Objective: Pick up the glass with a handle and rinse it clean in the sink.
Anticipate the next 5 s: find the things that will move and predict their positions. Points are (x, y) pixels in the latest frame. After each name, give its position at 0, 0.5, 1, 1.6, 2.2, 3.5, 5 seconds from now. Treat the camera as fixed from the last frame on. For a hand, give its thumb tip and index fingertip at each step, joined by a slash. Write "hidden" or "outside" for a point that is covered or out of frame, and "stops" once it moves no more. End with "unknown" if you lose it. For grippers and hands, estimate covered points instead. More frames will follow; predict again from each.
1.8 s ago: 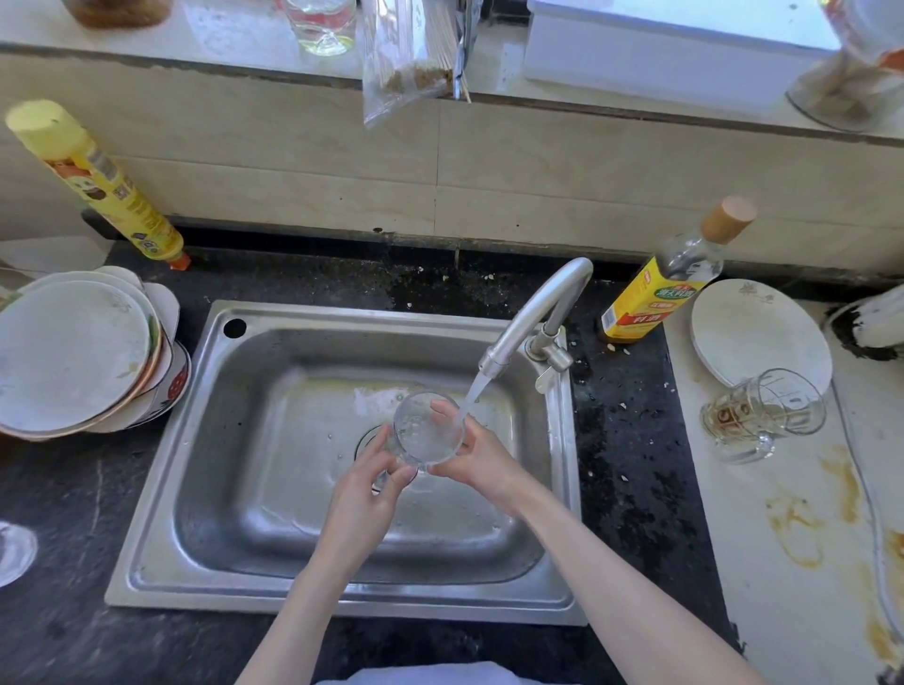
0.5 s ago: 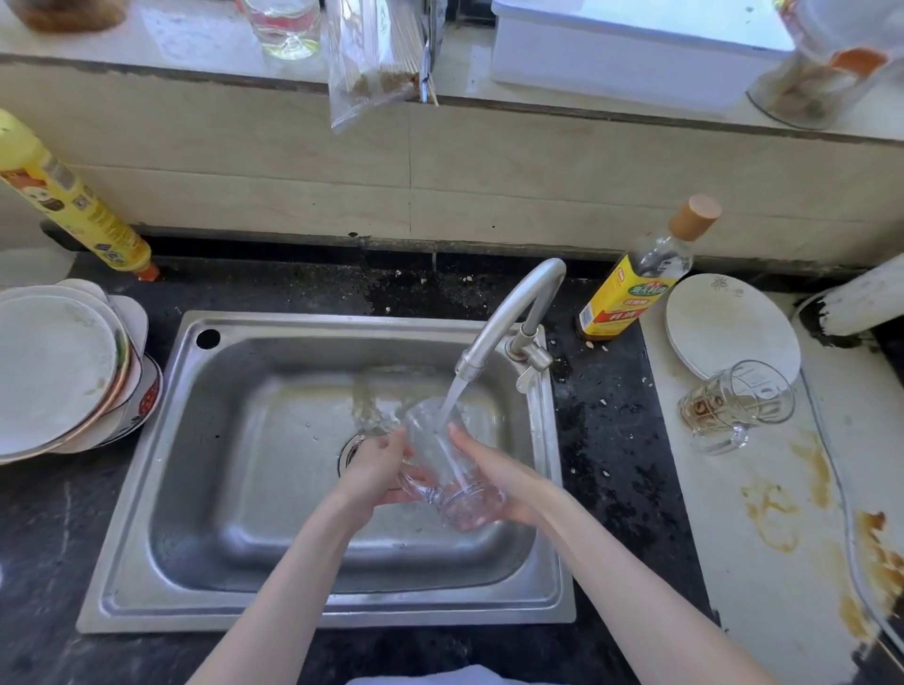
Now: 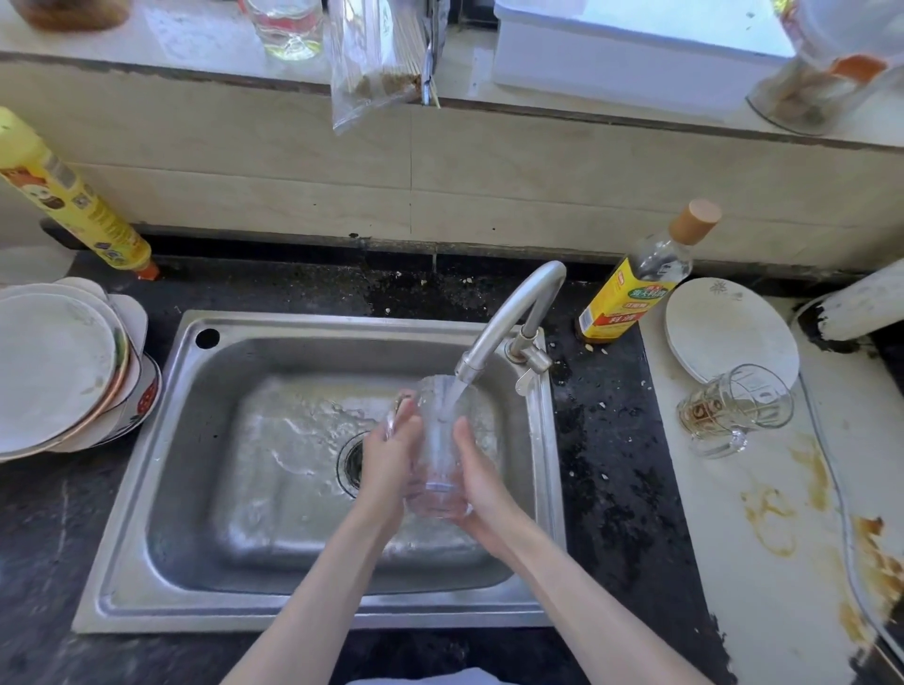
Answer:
plain clear glass mug: (436, 446) (443, 444) (430, 453) (429, 458) (453, 420) (436, 422) (452, 421)
left hand: (420, 421)/(425, 398) (445, 440)/(460, 418) (407, 381)/(393, 360) (412, 397)/(415, 409) (464, 433)/(423, 381) (463, 426)/(419, 366) (441, 463)/(460, 436)
right hand: (457, 416)/(417, 426) (459, 410)/(415, 434) (451, 416)/(423, 407) (448, 413)/(416, 425) (495, 404)/(472, 402) (464, 402)/(443, 408) (468, 395)/(463, 398)

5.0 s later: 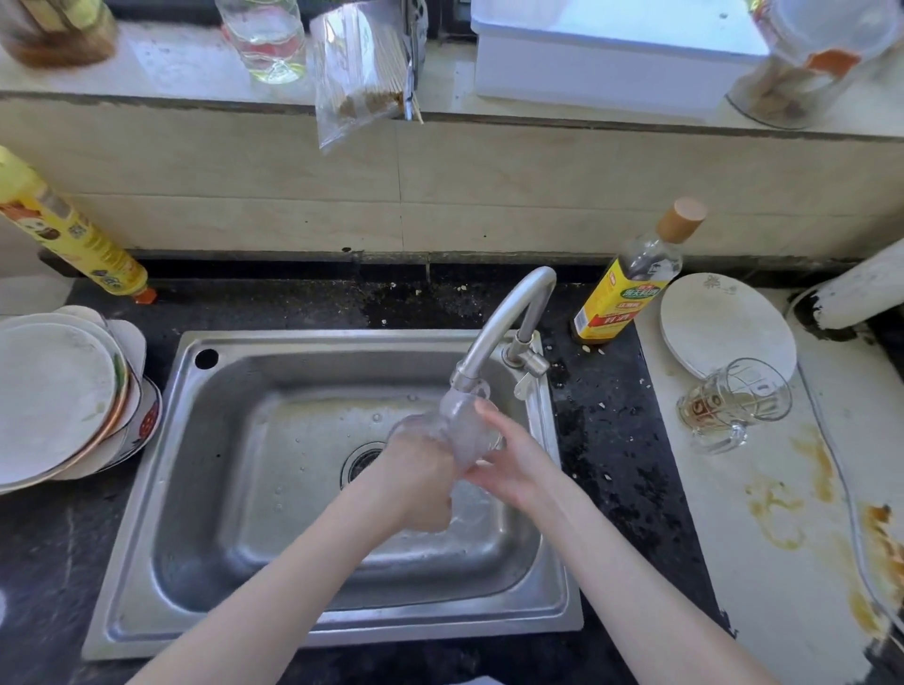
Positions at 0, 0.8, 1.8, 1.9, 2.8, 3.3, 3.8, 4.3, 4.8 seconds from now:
plain clear glass mug: (452, 431) (450, 447) (459, 435) (458, 439) (474, 430) (466, 423) (457, 418) (459, 423) (472, 422)
metal faucet lever: (528, 379) (528, 379) (528, 379) (528, 379) (528, 379) (528, 379) (528, 379) (528, 379) (540, 352)
left hand: (443, 473)/(461, 445) (451, 481)/(483, 456) (458, 414)/(472, 418) (465, 405)/(486, 426) (438, 432)/(442, 432) (473, 443)/(450, 443) (467, 448)/(448, 446) (469, 451)/(446, 451) (474, 449)/(454, 442)
right hand: (467, 404)/(463, 406) (474, 390)/(454, 424) (491, 402)/(484, 398) (491, 391)/(478, 407) (515, 411)/(489, 422) (500, 410)/(453, 428) (509, 410)/(507, 404) (517, 407)/(508, 398) (563, 358)/(541, 360)

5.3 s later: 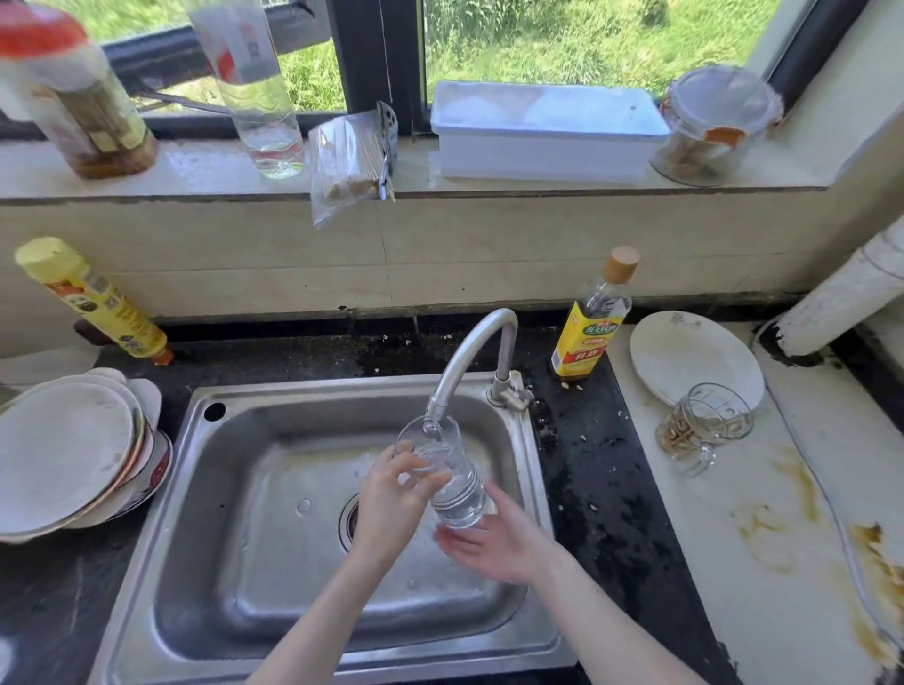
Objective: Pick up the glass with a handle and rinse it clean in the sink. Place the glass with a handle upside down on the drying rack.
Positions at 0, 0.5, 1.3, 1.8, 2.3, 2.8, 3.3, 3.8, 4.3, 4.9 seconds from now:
plain clear glass mug: (445, 472) (469, 490) (510, 514) (533, 604) outside hidden hidden hidden hidden hidden
left hand: (446, 474)/(436, 481) (459, 517)/(416, 476) (434, 500)/(449, 501) (460, 558)/(480, 570) outside unknown
right hand: (473, 480)/(443, 518) (501, 463)/(488, 469) (482, 540)/(512, 424) (498, 611)/(543, 529) outside unknown

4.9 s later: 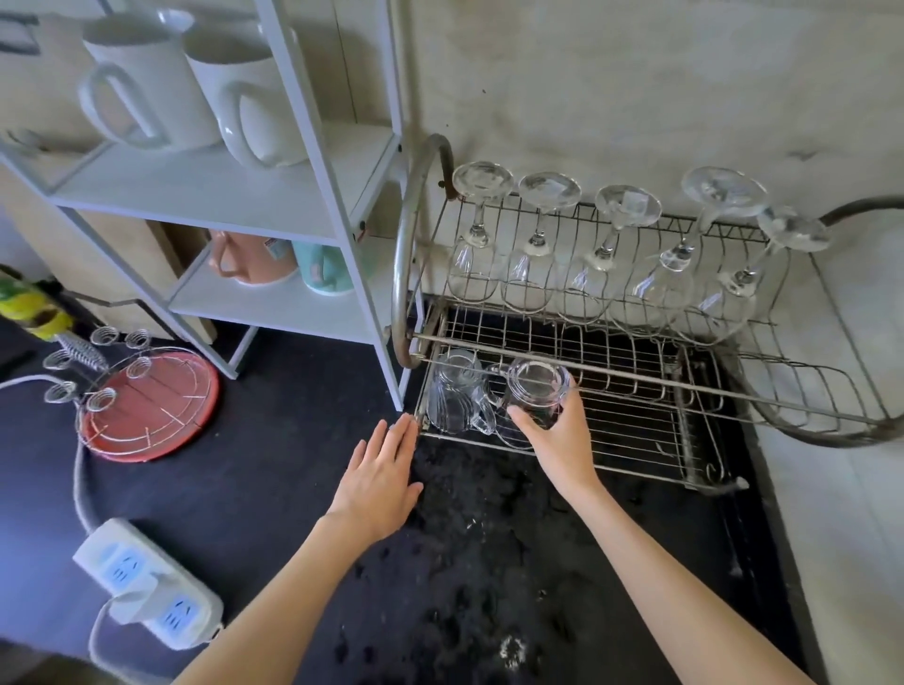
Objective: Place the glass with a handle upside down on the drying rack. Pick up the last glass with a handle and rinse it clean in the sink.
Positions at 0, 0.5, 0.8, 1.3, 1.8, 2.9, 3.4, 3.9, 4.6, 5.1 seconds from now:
plain clear glass mug: (533, 401) (540, 421) (540, 421) hidden hidden hidden hidden hidden hidden hidden
left hand: (422, 474)/(411, 411) (350, 668)/(341, 595) outside outside outside outside outside outside outside outside
right hand: (506, 410)/(545, 380) (409, 602)/(446, 527) outside outside outside outside outside outside outside outside

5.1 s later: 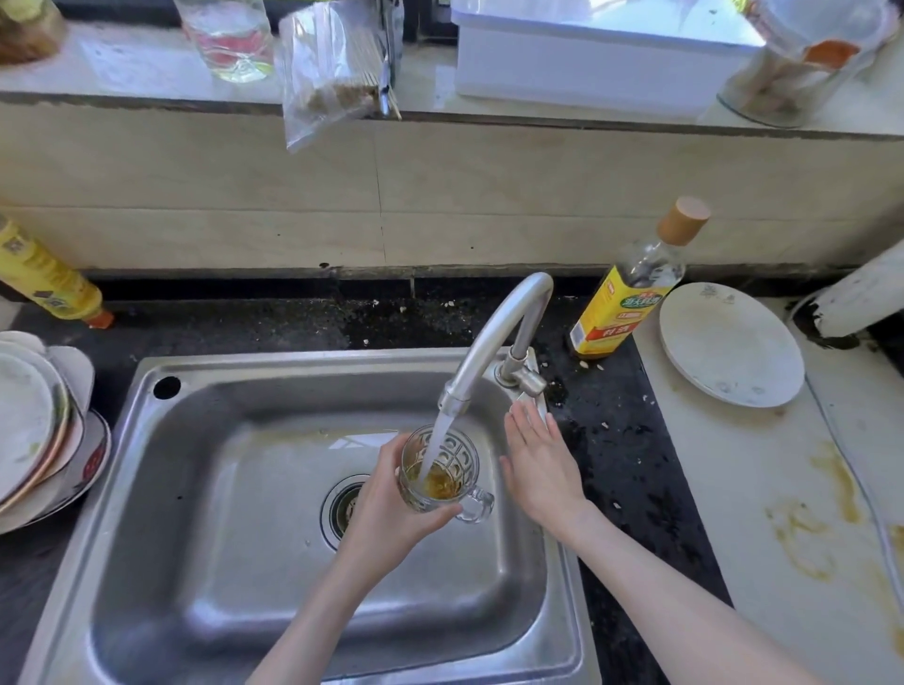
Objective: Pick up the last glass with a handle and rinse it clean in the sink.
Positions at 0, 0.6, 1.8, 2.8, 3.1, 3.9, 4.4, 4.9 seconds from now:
patterned glass mug: (438, 470) (442, 480) (430, 576) (416, 469) (418, 471) (428, 510) (419, 494) (445, 467)
left hand: (461, 509)/(427, 445) (466, 521)/(429, 448) (442, 519)/(433, 553) (437, 514)/(403, 435) (436, 517)/(405, 440) (417, 478)/(421, 493) (413, 425)/(397, 409) (435, 454)/(422, 435)
right hand: (500, 443)/(510, 396) (498, 445)/(510, 400) (455, 504)/(462, 541) (454, 490)/(452, 510) (457, 491)/(450, 509) (460, 477)/(466, 504) (457, 459)/(437, 473) (477, 443)/(460, 457)

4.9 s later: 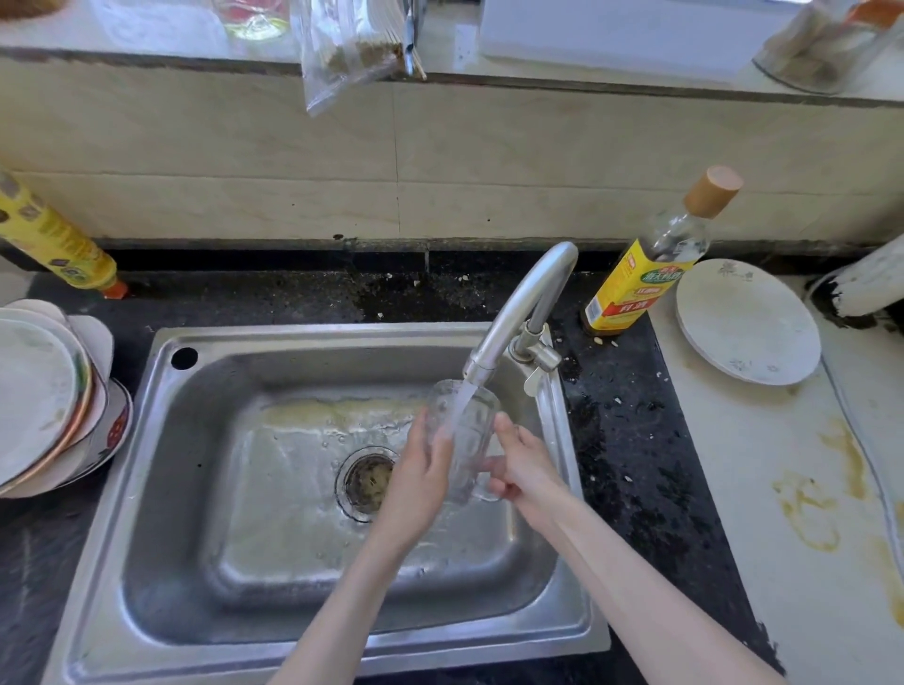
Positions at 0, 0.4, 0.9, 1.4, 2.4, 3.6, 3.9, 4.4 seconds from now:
patterned glass mug: (460, 438) (438, 459) (450, 426) (448, 424) (475, 437) (482, 418) (474, 424) (441, 425)
left hand: (454, 424)/(439, 406) (399, 380)/(419, 394) (449, 422)/(417, 386) (429, 379)/(400, 346) (416, 391)/(446, 398) (464, 434)/(473, 480) (451, 455)/(460, 427) (431, 438)/(441, 445)
right hand: (495, 415)/(477, 428) (463, 403)/(427, 420) (461, 392)/(454, 384) (458, 392)/(433, 384) (495, 393)/(458, 402) (521, 398)/(456, 414) (509, 389)/(458, 404) (477, 442)/(465, 462)

